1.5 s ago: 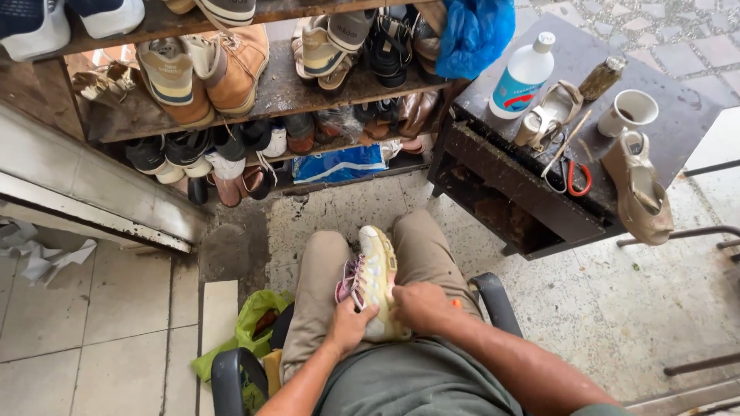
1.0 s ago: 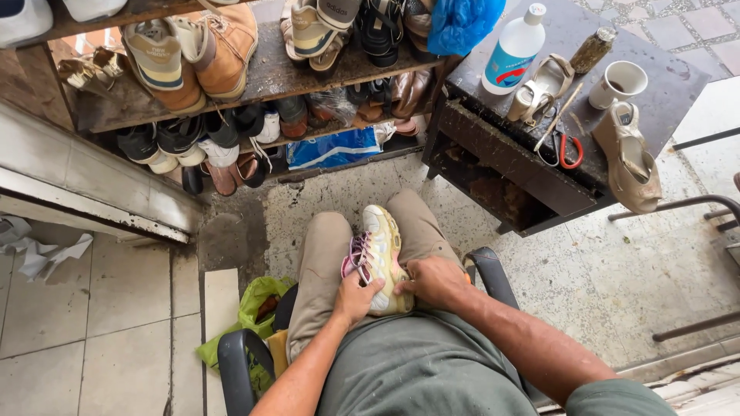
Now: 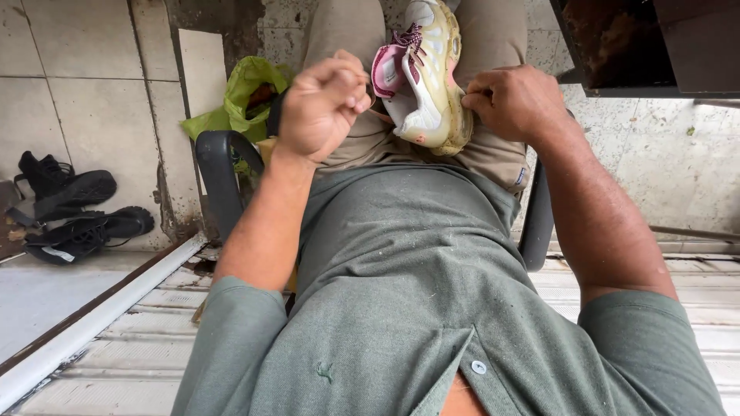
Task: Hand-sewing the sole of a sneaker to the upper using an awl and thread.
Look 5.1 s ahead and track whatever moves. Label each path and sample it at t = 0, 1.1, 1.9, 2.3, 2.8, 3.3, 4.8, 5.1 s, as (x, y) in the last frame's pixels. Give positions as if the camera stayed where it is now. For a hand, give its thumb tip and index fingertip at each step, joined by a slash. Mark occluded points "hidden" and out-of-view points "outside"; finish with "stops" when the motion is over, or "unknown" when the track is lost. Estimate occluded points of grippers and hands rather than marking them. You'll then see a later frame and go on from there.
white and yellow sneaker: (428, 79) (420, 70) (416, 69) (421, 73) (420, 74) (411, 85) (417, 124) (418, 125)
orange-handled awl: hidden hidden (563, 83) (534, 134) (504, 125) (528, 154) (471, 172) (471, 172)
thin tan thread: (375, 97) hidden hidden hidden (469, 102) (470, 115) (447, 92) (449, 94)
left hand: (354, 78)/(360, 83) (434, 140)/(391, 127) (439, 137)/(395, 112) (451, 151)/(396, 111) (449, 150)/(392, 108) (377, 146)/(358, 103) (433, 90)/(437, 96) (439, 92)/(436, 95)
right hand: (469, 96)/(472, 98) (445, 117)/(456, 107) (432, 114)/(495, 95) (472, 121)/(481, 138) (484, 128)/(478, 120) (508, 168)/(509, 152) (458, 75)/(480, 72) (465, 69)/(489, 66)

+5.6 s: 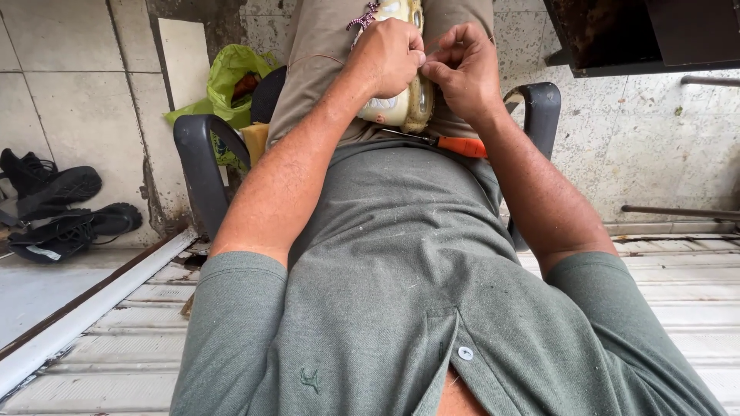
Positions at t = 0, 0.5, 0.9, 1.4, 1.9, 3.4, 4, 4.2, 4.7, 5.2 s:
white and yellow sneaker: (402, 98) (396, 46) (402, 57) (398, 53) (400, 45) (390, 64) (391, 66) (388, 63) (388, 61) (393, 58)
thin tan thread: (425, 61) (443, 76) (441, 73) (449, 67) (449, 67) (449, 67) (361, 91) (321, 95) (270, 112) (343, 116)
left hand: (420, 57)/(418, 64) (442, 128)/(415, 57) (438, 127)/(401, 58) (429, 129)/(397, 66) (427, 132)/(396, 67) (184, 55)/(153, 30) (328, 86)/(337, 116) (259, 74)/(253, 104) (88, 92)/(112, 137) (337, 104)/(310, 71)
right hand: (426, 68)/(444, 48) (454, 76)/(462, 57) (463, 118)/(460, 113) (489, 117)/(506, 117) (508, 152)/(513, 146) (581, 62)/(607, 35) (405, 115)/(438, 90) (405, 115)/(445, 81) (403, 114)/(440, 92) (443, 98)/(450, 69)

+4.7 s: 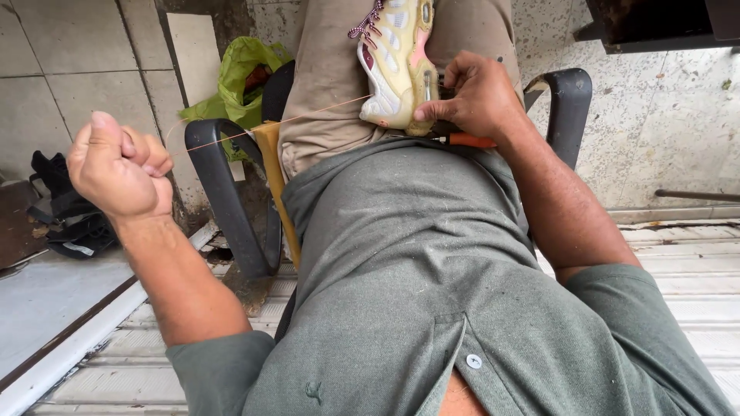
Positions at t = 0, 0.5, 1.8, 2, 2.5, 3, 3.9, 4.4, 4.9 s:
white and yellow sneaker: (398, 60) (402, 58) (406, 68) (402, 70) (401, 68) (406, 67) (409, 82) stops
orange-handled awl: (462, 140) (462, 140) hidden hidden hidden (468, 139) (520, 132) (508, 126) (499, 119)
thin tan thread: (277, 122) (352, 122) (364, 117) (357, 124) (359, 141) (485, 99) stops
left hand: (99, 116)/(125, 158) (345, 111)/(316, 77) (341, 100)/(342, 136) (352, 123)/(349, 155) (341, 136)/(342, 166) (399, 113)/(347, 64) (392, 128)/(361, 52) stops
right hand: (414, 116)/(453, 90) (456, 99)/(463, 67) (419, 142)/(464, 128) (420, 146)/(461, 128) (421, 147)/(456, 122) (465, 155)/(466, 126) (505, 158)/(497, 140) (510, 150)/(491, 132) (503, 140)/(485, 126)

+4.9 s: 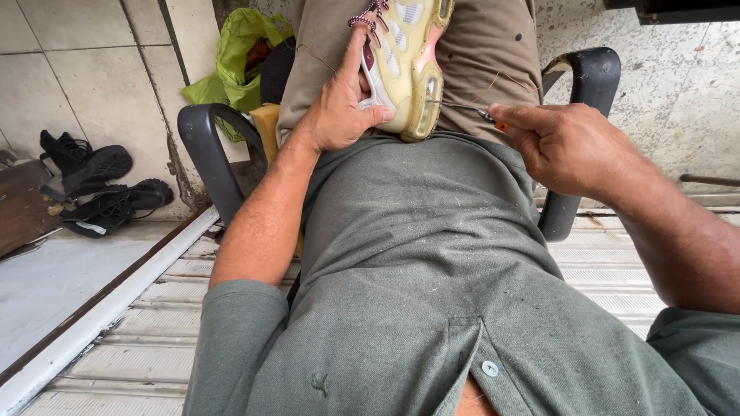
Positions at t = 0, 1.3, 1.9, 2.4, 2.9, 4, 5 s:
orange-handled awl: (495, 120) (469, 107) (462, 107) (461, 107) (453, 107) (448, 105) (457, 109)
left hand: (389, 115)/(360, 23) (385, 110)/(372, 20) (386, 103)/(376, 24) (386, 110)/(364, 19) (385, 104)/(366, 21) (384, 100)/(373, 25) (385, 100)/(380, 29)
right hand: (510, 128)/(492, 110) (502, 124)/(476, 102) (486, 124)/(467, 96) (493, 127)/(472, 103) (493, 135)/(464, 104) (481, 133)/(458, 105) (476, 125)/(457, 106)

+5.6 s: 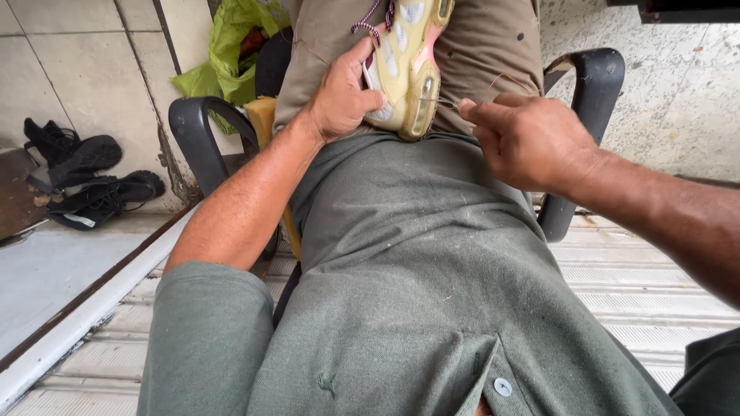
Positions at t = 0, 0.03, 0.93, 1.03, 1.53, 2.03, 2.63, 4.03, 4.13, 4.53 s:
white and yellow sneaker: (407, 62) (406, 62) (407, 60) (407, 69) (408, 66) (414, 61) (428, 45) (437, 24) (435, 21) (443, 9)
orange-handled awl: (457, 106) (475, 117) (479, 123) (450, 107) (448, 106) (446, 107) hidden hidden hidden (599, 59)
thin tan thread: (498, 77) (498, 77) (498, 77) (498, 77) (498, 77) (498, 77) hidden (369, 106) (384, 46) hidden
left hand: (390, 98)/(393, 28) (391, 97)/(394, 28) (391, 95)/(398, 34) (390, 97)/(399, 35) (389, 96)/(397, 29) (401, 99)/(402, 34) (419, 108)/(392, 28) (284, 55)/(307, 63) (353, 26)/(372, 28) (445, 73)/(418, 65)
right hand: (483, 127)/(463, 107) (482, 126)/(464, 108) (476, 129)/(457, 112) (480, 137)/(457, 109) (471, 128)/(448, 102) (459, 126)/(445, 103) (429, 110)/(466, 105) (465, 84)/(485, 83) (469, 67)/(482, 69) (480, 49)/(489, 46)

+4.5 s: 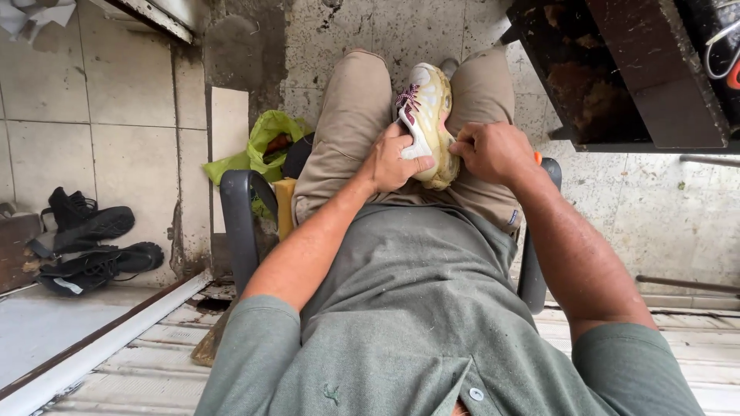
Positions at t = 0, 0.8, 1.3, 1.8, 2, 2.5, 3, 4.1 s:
orange-handled awl: (536, 158) (541, 140) (550, 129) (546, 132) (546, 132) (543, 132) (538, 137) (549, 131)
thin tan thread: hidden hidden (386, 136) (368, 118) (403, 125) hidden hidden hidden
left hand: (432, 161)/(411, 157) (431, 156)/(408, 132) (375, 145)/(367, 145) (319, 113)/(326, 119) (367, 105)/(370, 110) (434, 149)/(413, 146) (430, 153)/(408, 157) (449, 171)/(413, 145)
right hand: (456, 148)/(462, 147) (461, 125)/(466, 131) (461, 127)/(471, 133) (463, 126)/(473, 134) (462, 128)/(476, 133) (457, 130)/(466, 131) (451, 128)/(466, 134) (445, 151)/(484, 141)

